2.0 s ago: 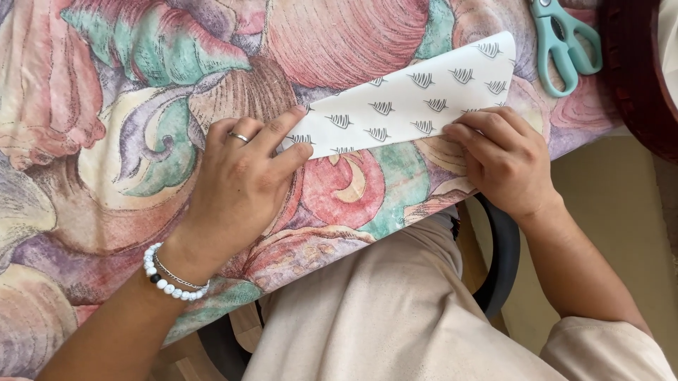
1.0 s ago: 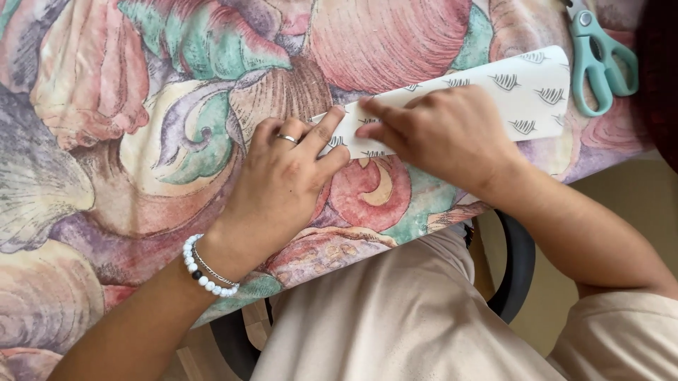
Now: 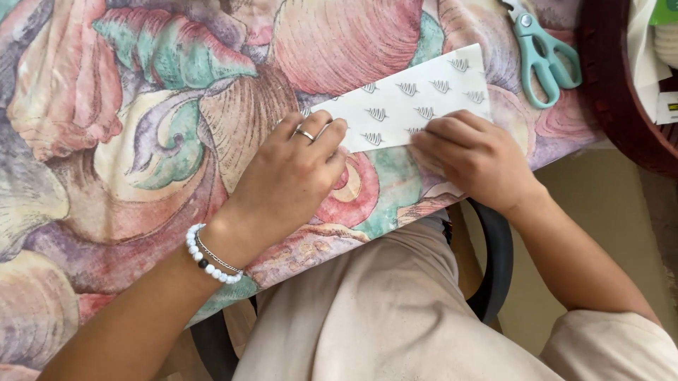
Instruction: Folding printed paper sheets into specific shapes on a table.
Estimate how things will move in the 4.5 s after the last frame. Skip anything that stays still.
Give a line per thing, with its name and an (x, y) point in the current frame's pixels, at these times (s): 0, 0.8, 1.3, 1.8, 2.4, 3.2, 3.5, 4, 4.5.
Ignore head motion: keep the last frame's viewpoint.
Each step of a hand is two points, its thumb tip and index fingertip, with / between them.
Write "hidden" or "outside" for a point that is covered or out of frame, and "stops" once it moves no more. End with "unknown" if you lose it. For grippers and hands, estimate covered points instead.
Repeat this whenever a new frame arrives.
left hand: (332, 159)/(330, 162) (324, 142)/(335, 144) (332, 149)/(367, 133) (333, 149)/(366, 133) (331, 154)/(366, 129) (336, 160)/(393, 131) (347, 161)/(396, 133) (342, 158)/(392, 120) (339, 158)/(383, 114)
right hand: (433, 139)/(416, 136) (467, 129)/(452, 127) (442, 138)/(436, 136) (478, 129)/(462, 130) (462, 130)/(452, 115) (477, 44)/(508, 94) (445, 132)/(432, 131) (473, 130)/(459, 131) (379, 119)/(378, 77)

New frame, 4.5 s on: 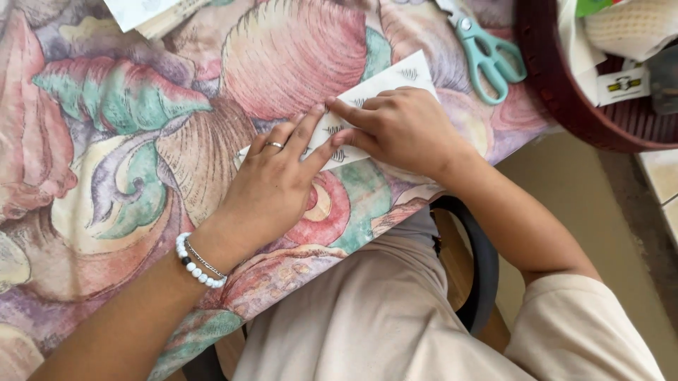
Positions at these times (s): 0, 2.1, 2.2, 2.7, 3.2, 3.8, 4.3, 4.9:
left hand: (306, 181)/(342, 133) outside outside outside outside outside (157, 13)/outside (151, 3)/outside
right hand: (338, 139)/(332, 98) outside outside outside outside outside outside outside

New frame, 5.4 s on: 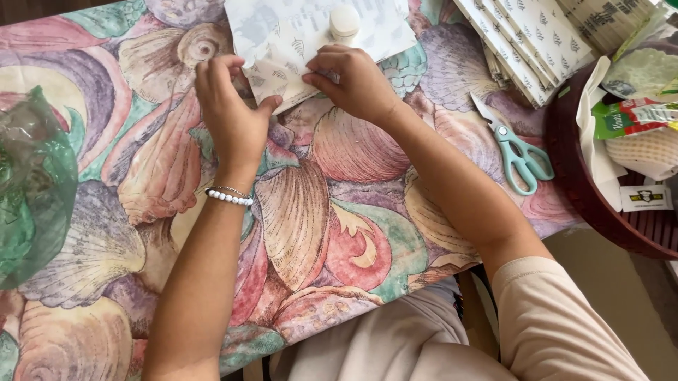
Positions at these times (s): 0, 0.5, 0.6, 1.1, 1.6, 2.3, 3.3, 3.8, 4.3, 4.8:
white paper sheet with leaf print and logo: (309, 37) (281, 58) (264, 66) (232, 86) (223, 155) (296, 171) (276, 151) (290, 141) (296, 134) (295, 150)
small white jar: (344, 22) (344, 22) (344, 22) (284, 64) (344, 18) (344, 18) hidden hidden hidden hidden
left hand: (280, 95)/(239, 64) (172, 65)/(235, 70) (164, 51)/(200, 50) (184, 78)/(180, 64) (154, 145)/(135, 116) (200, 168)/(192, 160) (186, 147)/(195, 168) (212, 144)/(213, 127) (217, 135)/(202, 127) (222, 141)/(216, 128)
right hand: (303, 76)/(311, 77) (291, 107)/(295, 110) (284, 121)/(286, 118) (287, 64)/(278, 51) (394, 123)/(345, 21) (369, 131)/(378, 83) (362, 131)/(364, 90) (358, 124)/(363, 103) (361, 122)/(388, 57) (362, 126)/(373, 79)

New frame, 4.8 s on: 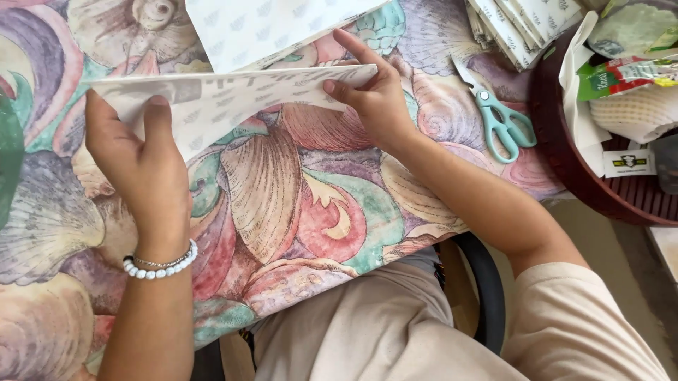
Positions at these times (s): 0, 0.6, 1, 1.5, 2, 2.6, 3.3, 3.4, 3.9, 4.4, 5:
white paper sheet with leaf print and logo: (228, 101) (232, 96) (231, 75) (238, 76) (234, 88) (234, 84) (227, 124) (252, 152) (302, 186) (301, 189) (296, 190)
left hand: (154, 96)/(142, 79) (156, 94)/(131, 81) (169, 108)/(159, 80) (161, 100)/(163, 71) (143, 108)/(120, 137) (139, 104)/(145, 119) (147, 135)/(150, 160) (162, 179)/(174, 159) (227, 136)/(229, 124) (222, 139)/(220, 143) (212, 139)/(215, 143)
right hand: (323, 88)/(335, 35) (330, 91)/(339, 32) (337, 89)/(345, 65) (329, 94)/(338, 73) (334, 85)/(345, 43) (337, 34)/outside (243, 25)/(248, 36) (260, 43)/(260, 59) (273, 122)/(275, 128) (273, 128)/(277, 126) (292, 124)/(272, 130)

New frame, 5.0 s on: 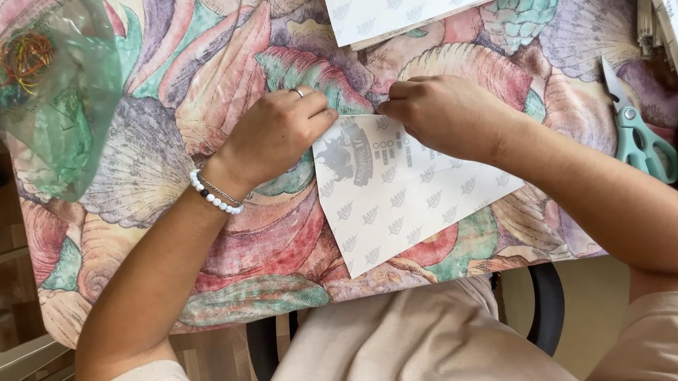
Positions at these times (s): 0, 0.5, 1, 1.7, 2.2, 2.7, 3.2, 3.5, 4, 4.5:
white paper sheet with leaf print and logo: (400, 185) (396, 187) (392, 184) (405, 185) (406, 187) (403, 192) (400, 191) (404, 186) (406, 185) (420, 185)
left hand: (325, 115)/(327, 120) (329, 118)/(318, 136) (312, 125)/(309, 127) (337, 127)/(343, 121) (324, 121)/(320, 139) (325, 127)/(322, 136) (337, 159)/(366, 118) (357, 161)/(362, 121) (352, 157)/(369, 119) (364, 150)/(376, 125)
right hand: (410, 112)/(383, 113) (400, 124)/(373, 118) (404, 115)/(354, 112) (386, 119)/(354, 119) (386, 113)/(339, 119) (386, 113)/(334, 119) (379, 114)/(376, 132) (409, 114)/(406, 128) (414, 117)/(408, 124) (489, 115)/(472, 124)

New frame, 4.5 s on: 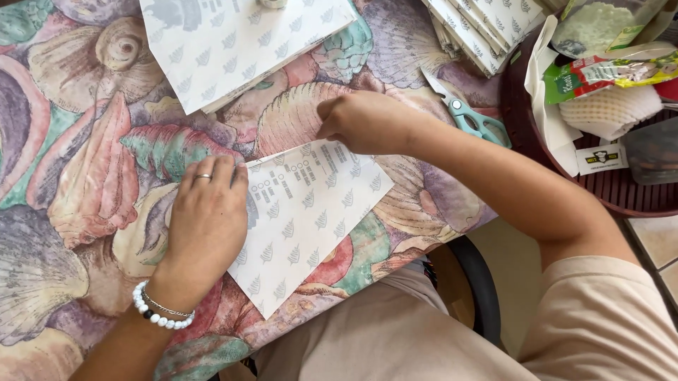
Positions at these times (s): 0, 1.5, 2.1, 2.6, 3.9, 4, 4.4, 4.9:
left hand: (235, 195)/(242, 170) (241, 203)/(249, 158) (240, 197)/(253, 164) (245, 190)/(261, 161) (271, 181)/(279, 157) (274, 181)/(286, 151) stops
right hand: (331, 137)/(322, 147) (336, 144)/(314, 145) (338, 139)/(315, 146) (335, 150)/(290, 149) (333, 146)/(344, 148) (331, 147)/(335, 144) (344, 141)/(305, 142) (352, 142)/(324, 124)

